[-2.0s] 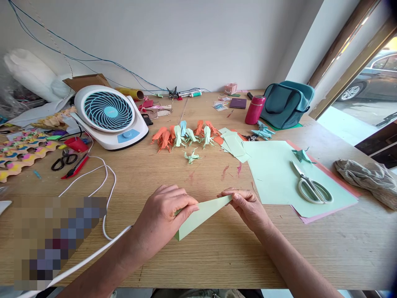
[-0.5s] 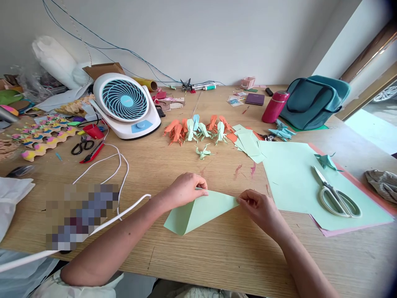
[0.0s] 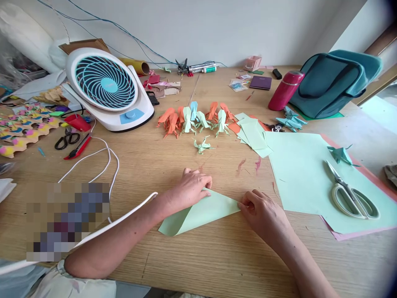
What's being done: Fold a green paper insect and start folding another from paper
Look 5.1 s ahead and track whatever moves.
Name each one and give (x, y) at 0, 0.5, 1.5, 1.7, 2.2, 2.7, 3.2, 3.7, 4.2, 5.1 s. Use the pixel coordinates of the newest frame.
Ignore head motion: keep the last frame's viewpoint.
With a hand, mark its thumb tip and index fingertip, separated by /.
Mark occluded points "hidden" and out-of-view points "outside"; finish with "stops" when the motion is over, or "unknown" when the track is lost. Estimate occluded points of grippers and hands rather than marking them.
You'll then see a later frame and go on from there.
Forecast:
light green folded paper sheet: (197, 213) (210, 211) (194, 205) (194, 205) (194, 205) (193, 205) (195, 204) (193, 204) stops
left hand: (209, 193)/(208, 191) (212, 202)/(215, 207) (225, 233)/(231, 210) (226, 235)/(231, 210) (227, 235)/(231, 209) (226, 235)/(231, 210) (226, 234)/(232, 210) (226, 234)/(231, 210) (228, 235)/(232, 209) (228, 236)/(230, 212)
right hand: (243, 203)/(248, 209) (242, 205)/(232, 210) (243, 214)/(228, 205) (242, 215)/(228, 206) (243, 215)/(229, 205) (255, 224)/(240, 209) (234, 231)/(231, 206) (232, 236)/(232, 209) (231, 237)/(231, 210) (229, 208)/(219, 198)

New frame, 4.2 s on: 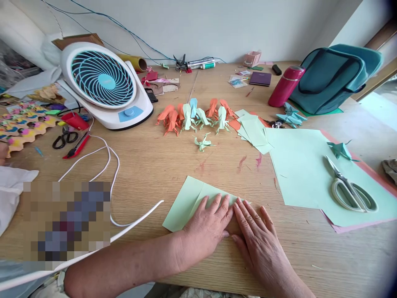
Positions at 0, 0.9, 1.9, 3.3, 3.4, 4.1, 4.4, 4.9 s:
left hand: (230, 230)/(234, 205) (230, 231)/(232, 208) (229, 235)/(235, 208) (227, 256)/(221, 211) (225, 258)/(219, 212) (220, 263)/(210, 212) (215, 263)/(207, 215) (221, 252)/(224, 206)
right hand: (233, 232)/(233, 205) (231, 204)/(221, 194) (209, 181)/(210, 170) stops

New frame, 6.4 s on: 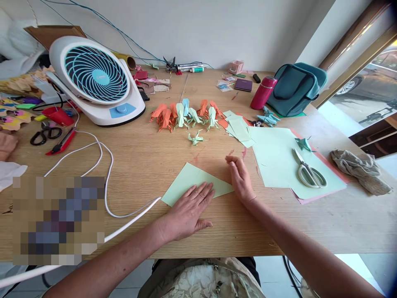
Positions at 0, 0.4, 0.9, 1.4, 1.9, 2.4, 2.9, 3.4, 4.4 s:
light green folded paper sheet: (194, 180) (192, 180) (189, 177) (197, 184) (204, 186) (210, 183) (199, 177) (203, 180) (216, 183)
left hand: (214, 225)/(214, 192) (213, 225)/(215, 193) (205, 194)/(208, 192) (196, 190)/(203, 181) (194, 189)/(205, 170) (204, 185)/(214, 182) (216, 186)/(216, 167) (186, 180)/(183, 163) (189, 179)/(187, 165)
right hand: (233, 162)/(228, 160) (214, 161)/(209, 154) (213, 167)/(206, 155) (202, 170)/(194, 156) (218, 170)/(207, 158) (227, 171)/(216, 159) (223, 173)/(217, 162) (228, 174)/(218, 163) (257, 191)/(247, 175)

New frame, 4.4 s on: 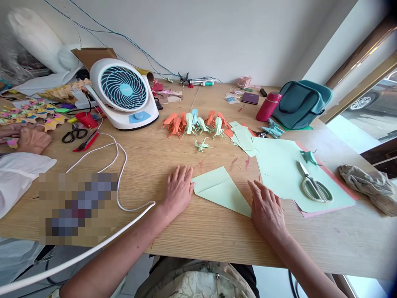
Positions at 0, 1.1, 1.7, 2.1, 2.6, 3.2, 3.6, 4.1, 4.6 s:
light green folded paper sheet: (219, 188) (220, 192) (222, 186) (221, 187) (216, 192) (218, 187) (222, 183) (228, 168) (228, 165)
left hand: (193, 182)/(193, 169) (199, 182)/(200, 178) (211, 193)/(206, 179) (205, 187)/(202, 167) (196, 178)/(195, 166) (196, 176)/(195, 176) (209, 168)/(205, 164) (210, 160)/(204, 163) (224, 179)/(218, 181)
right hand: (258, 199)/(249, 182) (249, 213)/(244, 202) (250, 206)/(245, 195) (245, 213)/(243, 198) (223, 231)/(221, 218) (226, 225)/(218, 222) (233, 218)/(231, 204) (223, 185)/(221, 182) (218, 190)/(225, 194)

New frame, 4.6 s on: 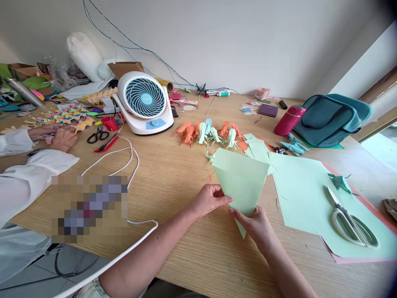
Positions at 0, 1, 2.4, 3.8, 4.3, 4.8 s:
light green folded paper sheet: (241, 183) (231, 175) (245, 191) (226, 216) (229, 209) (230, 204)
left hand: (235, 199)/(228, 199) (207, 168)/(201, 175) (219, 181)/(218, 179) (200, 242)/(210, 213) (216, 226)/(215, 228) (220, 203)/(214, 207)
right hand: (228, 210)/(235, 215) (230, 211)/(239, 220) (260, 202)/(276, 180) (249, 243)/(235, 223) (244, 239)/(235, 224) (240, 210)/(235, 202)

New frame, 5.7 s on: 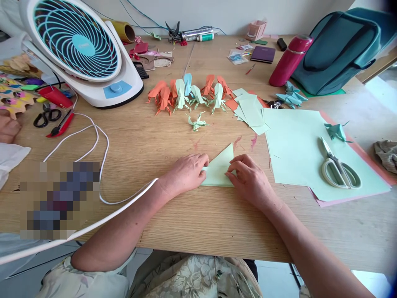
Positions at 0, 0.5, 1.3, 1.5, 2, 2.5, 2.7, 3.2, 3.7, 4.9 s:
light green folded paper sheet: (218, 171) (218, 168) (217, 169) (217, 168) (218, 169) (219, 170) (219, 169) (220, 172) (219, 169) (233, 186)
left hand: (201, 170)/(206, 169) (201, 169)/(207, 168) (205, 203)/(215, 185) (204, 204)/(215, 185) (205, 203)/(217, 185) (205, 202)/(218, 186) (205, 202)/(217, 187) (204, 202)/(217, 187) (208, 193)/(217, 183) (219, 178)/(225, 175)
right hand: (229, 172)/(229, 174) (227, 193)/(213, 184) (232, 194)/(222, 184) (231, 195)/(221, 186) (232, 196)/(220, 189) (234, 194)/(225, 187) (237, 196)/(225, 188) (244, 201)/(238, 193) (238, 187)/(232, 189) (240, 164)/(243, 173)

